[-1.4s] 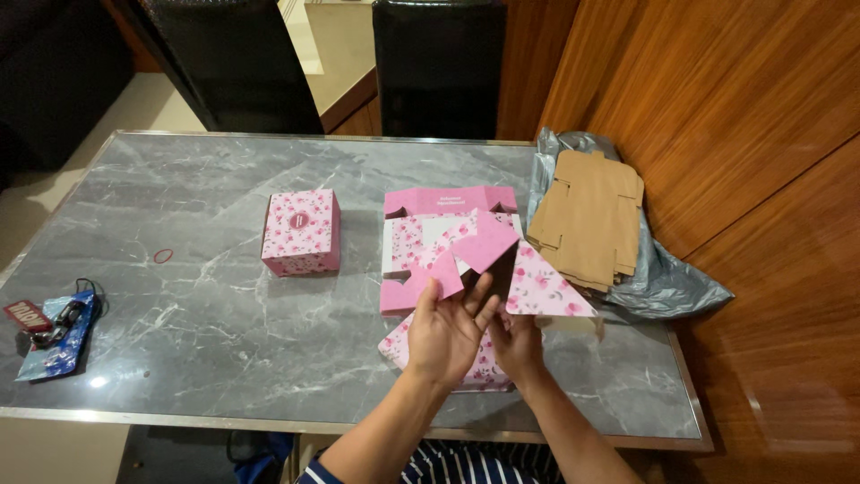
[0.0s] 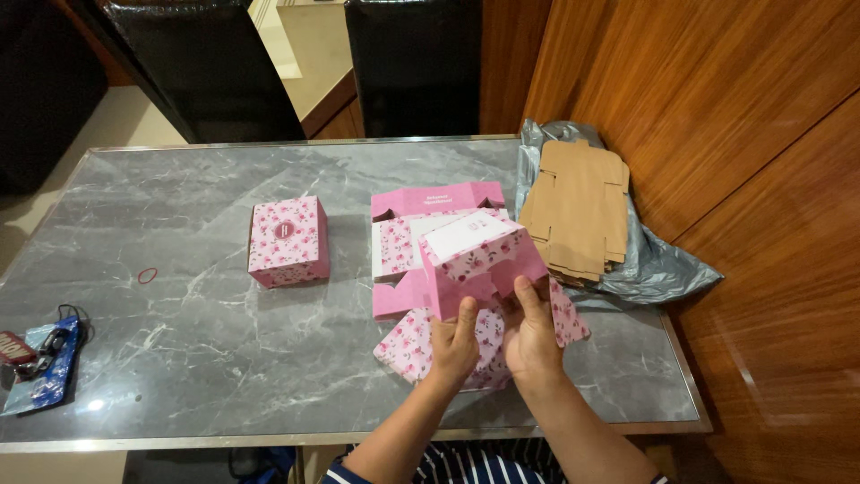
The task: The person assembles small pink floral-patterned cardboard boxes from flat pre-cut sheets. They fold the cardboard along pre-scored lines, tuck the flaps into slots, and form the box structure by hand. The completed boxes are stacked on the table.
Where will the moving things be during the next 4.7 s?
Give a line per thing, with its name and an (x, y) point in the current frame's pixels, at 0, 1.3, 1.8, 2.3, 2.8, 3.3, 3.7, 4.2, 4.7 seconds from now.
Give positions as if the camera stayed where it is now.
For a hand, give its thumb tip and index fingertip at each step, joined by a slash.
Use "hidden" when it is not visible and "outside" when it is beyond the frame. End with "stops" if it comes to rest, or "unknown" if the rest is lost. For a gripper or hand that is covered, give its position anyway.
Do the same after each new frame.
pink floral cardboard box: (481, 266) (483, 264) (490, 266) (515, 276) (471, 282) (469, 289) (455, 282) stops
left hand: (469, 301)/(481, 323) (466, 297)/(481, 309) (462, 292)/(465, 301) (454, 292)/(497, 292) (418, 316)/(386, 270) (437, 306)/(413, 258) (422, 284)/(397, 261) (406, 280)/(411, 280) (413, 280)/(414, 274)
right hand: (521, 282)/(530, 263) (513, 280)/(518, 254) (497, 299)/(497, 273) (488, 293)/(493, 273) (509, 328)/(498, 296) (519, 310)/(522, 251) (519, 291)/(518, 257) (493, 303)/(507, 261) (493, 302)/(510, 259)

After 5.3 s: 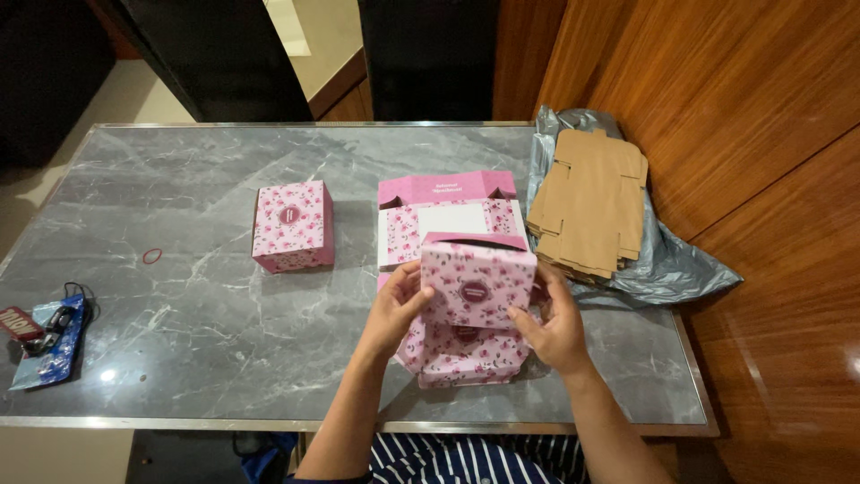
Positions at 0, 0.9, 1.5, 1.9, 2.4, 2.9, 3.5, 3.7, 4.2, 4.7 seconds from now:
pink floral cardboard box: (477, 282) (468, 253) (471, 253) (471, 253) (470, 254) (464, 256) (429, 229) (388, 206) (253, 192) (268, 198)
left hand: (433, 289)/(431, 260) (430, 276)/(416, 218) (422, 263)/(422, 222) (423, 263)/(421, 223) (427, 265)/(419, 225) (411, 274)/(415, 233) (379, 248)/(373, 208) (341, 241)/(308, 203) (236, 217)/(219, 200) (244, 223)/(231, 231)
right hand: (511, 310)/(529, 261) (514, 291)/(539, 245) (513, 282)/(510, 262) (512, 277)/(510, 250) (514, 268)/(510, 241) (498, 275)/(514, 230) (474, 238)/(457, 215) (433, 221)/(426, 213) (408, 272)/(405, 241) (501, 287)/(490, 268)

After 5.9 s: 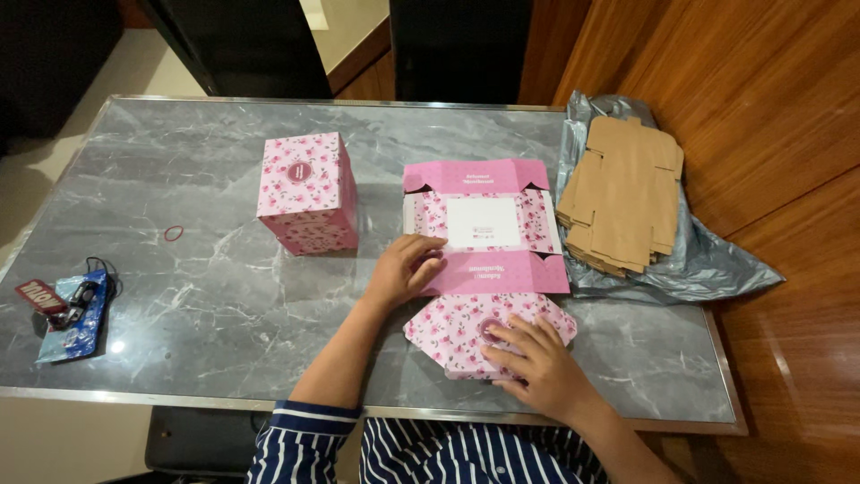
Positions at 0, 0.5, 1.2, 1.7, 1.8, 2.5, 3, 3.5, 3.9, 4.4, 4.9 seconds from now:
pink floral pre-cut box sheet: (485, 251) (495, 260) (502, 253) (588, 193) (537, 225) (511, 219) (502, 221) (520, 242) (513, 273) (507, 261) (507, 255)
left hand: (440, 263)/(441, 243) (426, 254)/(429, 237) (395, 243)/(405, 227) (441, 265)/(443, 245) (471, 291)/(475, 267) (471, 335)/(472, 312) (461, 333)/(475, 316) (468, 364)/(471, 327) (443, 309)/(443, 304) (448, 274)/(433, 260) (449, 284)/(430, 268)
right hand: (501, 383)/(484, 347) (511, 359)/(501, 345) (573, 314)/(575, 316) (617, 287)/(613, 270) (573, 300)/(570, 282) (498, 386)/(496, 338) (509, 370)/(513, 312) (539, 350)/(541, 343) (568, 325)/(565, 309) (459, 372)/(461, 314) (511, 357)/(516, 309)

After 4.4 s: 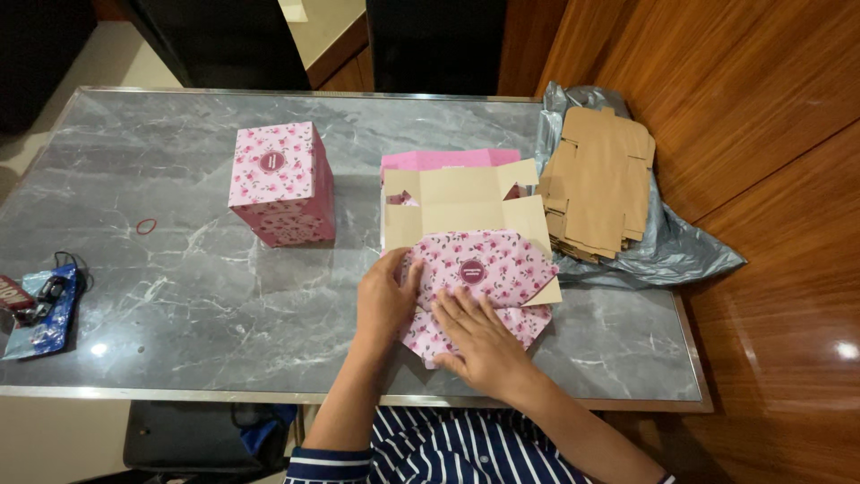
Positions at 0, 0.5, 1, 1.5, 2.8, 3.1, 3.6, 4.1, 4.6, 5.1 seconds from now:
pink floral pre-cut box sheet: (468, 245) (467, 241) (463, 257) (459, 275) (459, 254) (467, 238) (464, 259) (470, 284) (456, 309) (463, 311)
left hand: (422, 264)/(407, 250) (424, 274)/(405, 258) (415, 318)/(404, 316) (405, 332)/(382, 317) (475, 299)/(459, 241) (434, 255)/(383, 204) (339, 261)/(401, 258) (379, 289)/(420, 274) (361, 224)/(373, 190) (355, 229)/(372, 189)
right hand: (434, 361)/(436, 304) (486, 345)/(491, 297) (543, 335)/(581, 270) (528, 335)/(533, 306) (503, 288)/(513, 270) (509, 286)/(521, 280) (550, 323)/(547, 333) (479, 239)/(477, 176) (470, 246)/(460, 225) (481, 276)/(484, 221)

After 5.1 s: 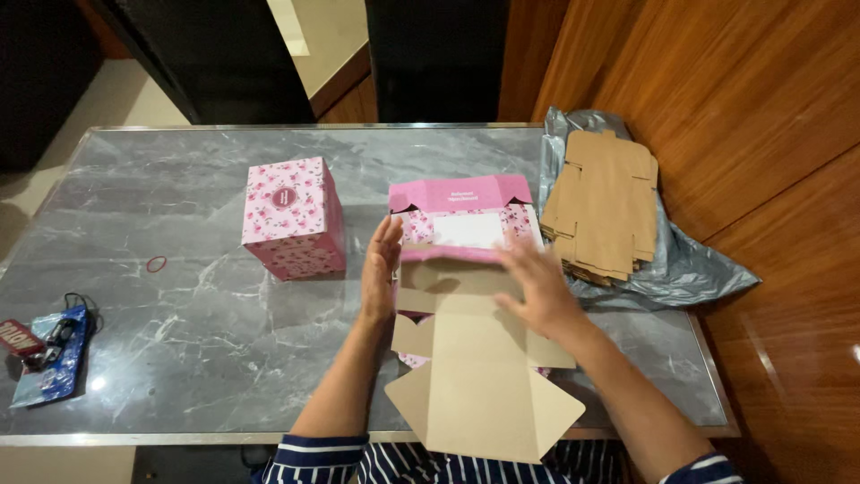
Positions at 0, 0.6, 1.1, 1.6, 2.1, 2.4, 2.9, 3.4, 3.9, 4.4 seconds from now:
pink floral pre-cut box sheet: (481, 336) (480, 320) (472, 314) (484, 315) (487, 320) (487, 322) (488, 316) (486, 317) (479, 311) (473, 299)
left hand: (374, 258)/(387, 217) (343, 255)/(376, 221) (392, 265)/(380, 229) (434, 274)/(423, 230) (461, 276)/(445, 234) (466, 279)/(447, 236) (454, 273)/(448, 236) (463, 269)/(449, 229) (450, 261)/(438, 221) (390, 228)/(389, 208)
right hand: (497, 300)/(498, 246) (606, 252)/(583, 234) (558, 221)/(546, 207) (524, 236)/(516, 209) (524, 227)/(504, 197) (477, 257)/(475, 216) (560, 241)/(547, 225) (502, 313)/(497, 274) (562, 307)/(577, 265) (562, 295)/(553, 284)

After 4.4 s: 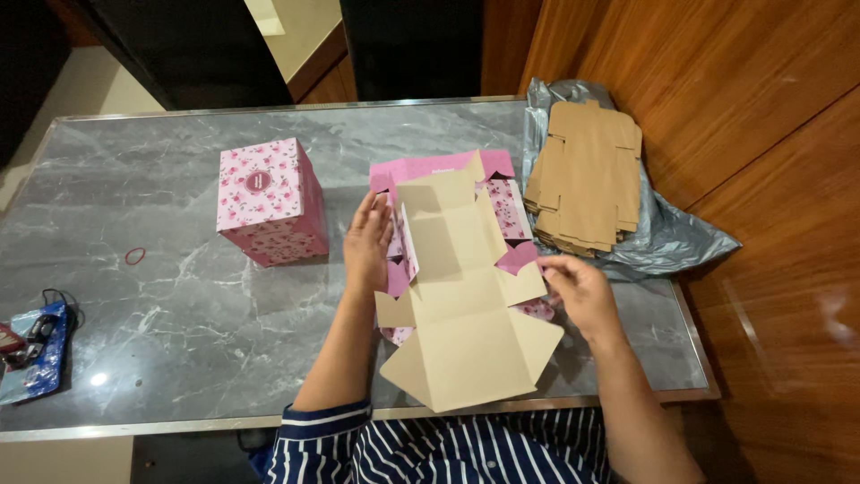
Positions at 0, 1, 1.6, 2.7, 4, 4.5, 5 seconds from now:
pink floral pre-cut box sheet: (461, 282) (466, 267) (477, 269) (477, 251) (506, 227) (528, 228) (523, 233)
left hand: (374, 214)/(373, 195) (501, 334)/(466, 276) (504, 338)/(481, 279) (376, 239)/(350, 198) (541, 304)/(543, 289) (508, 233)/(505, 222) (522, 244)/(527, 235)
right hand: (549, 275)/(541, 265) (528, 325)/(521, 265) (580, 293)/(556, 263) (589, 305)/(577, 301) (515, 332)/(563, 287) (521, 338)/(510, 313) (552, 320)/(565, 285)

